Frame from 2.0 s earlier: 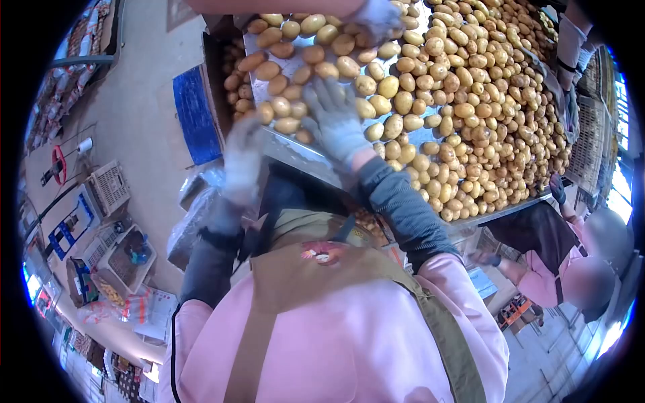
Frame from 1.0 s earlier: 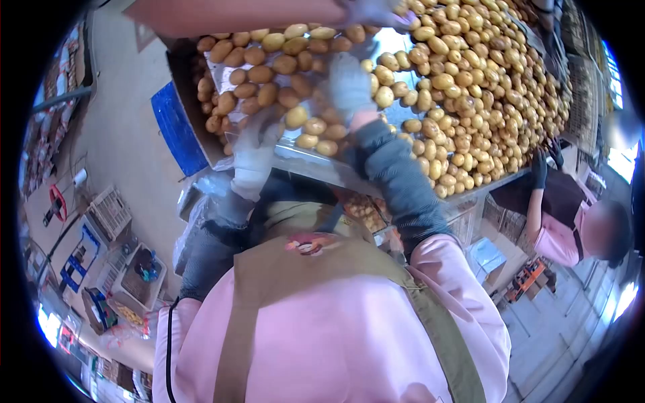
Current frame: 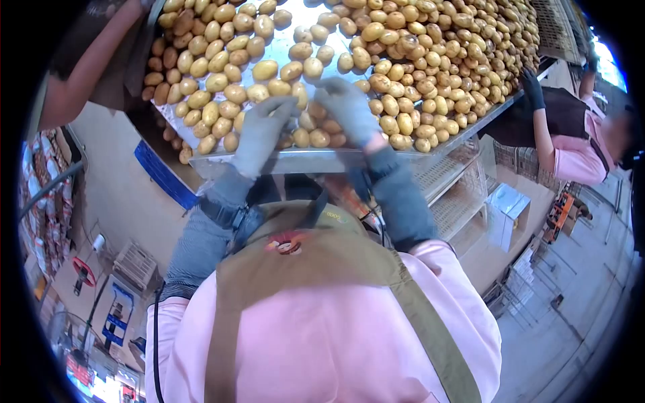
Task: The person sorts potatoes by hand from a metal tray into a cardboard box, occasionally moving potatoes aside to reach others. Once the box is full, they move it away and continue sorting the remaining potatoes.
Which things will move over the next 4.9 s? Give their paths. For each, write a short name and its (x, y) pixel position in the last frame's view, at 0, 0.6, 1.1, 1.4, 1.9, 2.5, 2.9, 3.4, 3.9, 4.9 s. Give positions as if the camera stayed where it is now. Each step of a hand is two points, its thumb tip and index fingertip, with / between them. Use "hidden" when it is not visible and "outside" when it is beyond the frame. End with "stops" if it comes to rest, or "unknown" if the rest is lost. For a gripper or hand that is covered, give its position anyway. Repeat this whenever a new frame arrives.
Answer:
handful of small potatoes: hidden (372, 124) (400, 145) (407, 144) (409, 221) hidden hidden hidden hidden hidden
round brownish potato: hidden hidden hidden hidden (405, 84) (324, 131) (307, 161) (379, 198) hidden hidden
left hand: (289, 107)/(297, 101) (382, 103)/(385, 92) (391, 78)/(383, 67) (407, 81)/(415, 78) (401, 85)/(415, 74) (317, 106)/(330, 117) (316, 163)/(314, 161) (377, 198)/(385, 176) (337, 175)/(334, 166) (165, 124)/(162, 122)
right hand: (321, 95)/(322, 85) (363, 115)/(369, 99) (387, 146)/(404, 121) (433, 140)/(407, 124) (424, 235)/(421, 226) (405, 174)/(382, 170) (376, 173)/(365, 184) (382, 221)/(382, 197) (452, 213)/(455, 207) (215, 147)/(199, 144)

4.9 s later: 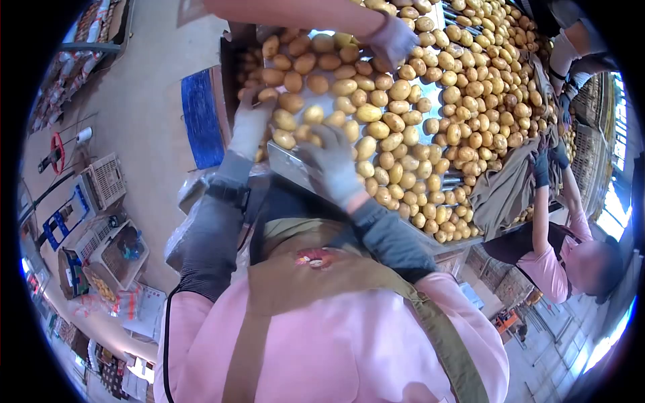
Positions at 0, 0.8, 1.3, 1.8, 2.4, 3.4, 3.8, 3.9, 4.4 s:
left hand: (275, 96)/(263, 88) (263, 105)/(256, 91) (253, 90)/(252, 85) (267, 102)/(257, 93) (269, 88)/(267, 80) (353, 176)/(357, 163) (296, 142)/(295, 131) (290, 148)/(285, 130) (273, 103)/(271, 92)
right hand: (312, 157)/(303, 145) (297, 105)/(301, 76) (301, 106)/(302, 83) (306, 147)/(313, 113) (309, 152)/(320, 126) (431, 281)/(423, 275) (380, 350)/(376, 344) (399, 326)/(395, 318) (343, 159)/(354, 130)

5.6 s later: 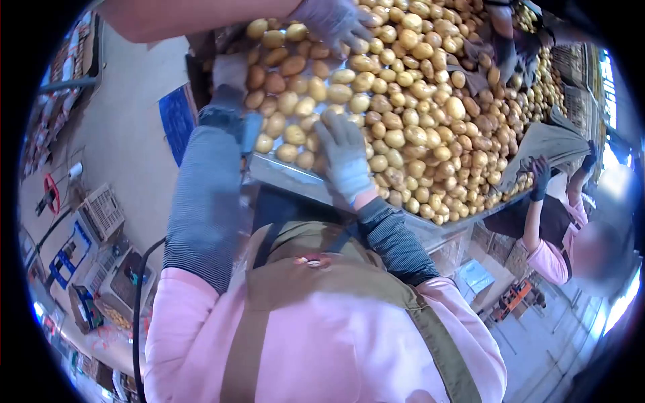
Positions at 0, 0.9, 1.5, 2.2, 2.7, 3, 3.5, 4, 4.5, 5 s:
pair of yellow potatoes: hidden (381, 198) (419, 254) (397, 316) hidden hidden hidden hidden hidden hidden
oval yellow potato: hidden hidden hidden hidden hidden (383, 174) (337, 176) hidden hidden hidden
left hand: (242, 57)/(239, 52) (345, 95)/(339, 79) (410, 242)/(429, 219) (437, 187)/(446, 186) (422, 184)/(424, 174) (390, 161)/(397, 154) (349, 170)/(353, 155) (286, 202)/(288, 186) (353, 209)/(350, 206) (373, 228)/(370, 220)
right hand: (328, 149)/(321, 122) (400, 187)/(372, 183) (434, 248)/(418, 237) (405, 317)/(405, 310) (425, 248)/(444, 243) (386, 185)/(422, 169) (396, 161)/(399, 142) (371, 201)/(377, 186) (389, 154)/(390, 149) (411, 169)/(414, 161)

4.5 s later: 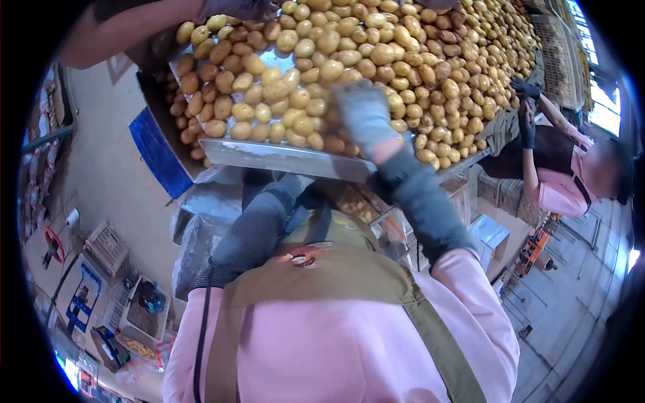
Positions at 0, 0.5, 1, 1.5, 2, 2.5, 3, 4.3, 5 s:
large yellow potato: hidden hidden hidden (387, 132) (447, 195) (428, 243) hidden hidden hidden
left hand: (328, 177)/(325, 174) (354, 191)/(351, 185) (333, 104)/(332, 90) (377, 130)/(373, 129) (401, 186)/(406, 182) (388, 194)/(388, 188) (327, 142)/(333, 139) (195, 100)/(186, 97) (181, 78)/(175, 79)
right hand: (341, 101)/(341, 96) (368, 109)/(370, 100) (355, 120)/(369, 104) (391, 138)/(396, 112) (466, 201)/(438, 180) (441, 236)/(432, 228) (347, 158)/(334, 167) (208, 48)/(210, 28) (216, 61)/(221, 43)

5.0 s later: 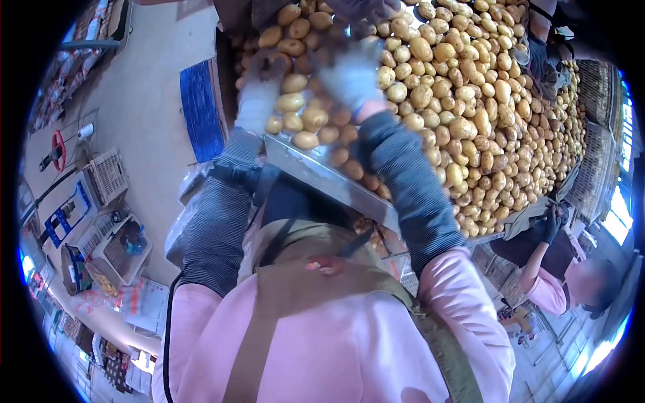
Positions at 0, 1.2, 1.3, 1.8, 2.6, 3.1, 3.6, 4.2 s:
left hand: (273, 62)/(262, 58) (265, 60)/(256, 51) (259, 58)/(255, 50) (258, 92)/(248, 72) (280, 91)/(258, 67) (316, 104)/(320, 85) (363, 115)/(371, 101) (393, 116)/(389, 114)
right hand: (318, 65)/(328, 47) (301, 93)/(307, 73) (299, 65)/(313, 47) (309, 108)/(316, 81) (320, 153)/(322, 125) (375, 139)/(375, 121) (372, 127)/(379, 117) (439, 98)/(438, 91)

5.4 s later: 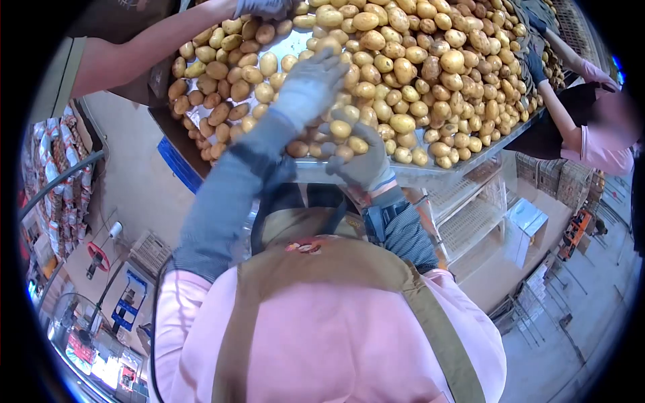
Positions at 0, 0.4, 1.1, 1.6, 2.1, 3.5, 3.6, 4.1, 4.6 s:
handful of small potatoes: (348, 140) (393, 104) (378, 141) (422, 236) hidden hidden hidden hidden hidden
round yellow potato: hidden hidden hidden hidden hidden (263, 136) (247, 129) (227, 158) hidden
left hand: (338, 84)/(339, 70) (318, 72)/(331, 58) (364, 92)/(367, 79) (299, 141)/(304, 132) (294, 162)/(298, 153) (194, 156)/(204, 146) (189, 156)/(194, 144) (203, 147)/(207, 143) (181, 139)/(185, 130)
right hand: (334, 149)/(332, 118) (406, 92)/(388, 82) (366, 139)/(359, 121) (429, 231)/(423, 224) (378, 146)/(382, 127) (264, 142)/(265, 123) (247, 142)/(251, 120) (231, 128)/(236, 116) (222, 145)/(203, 133)

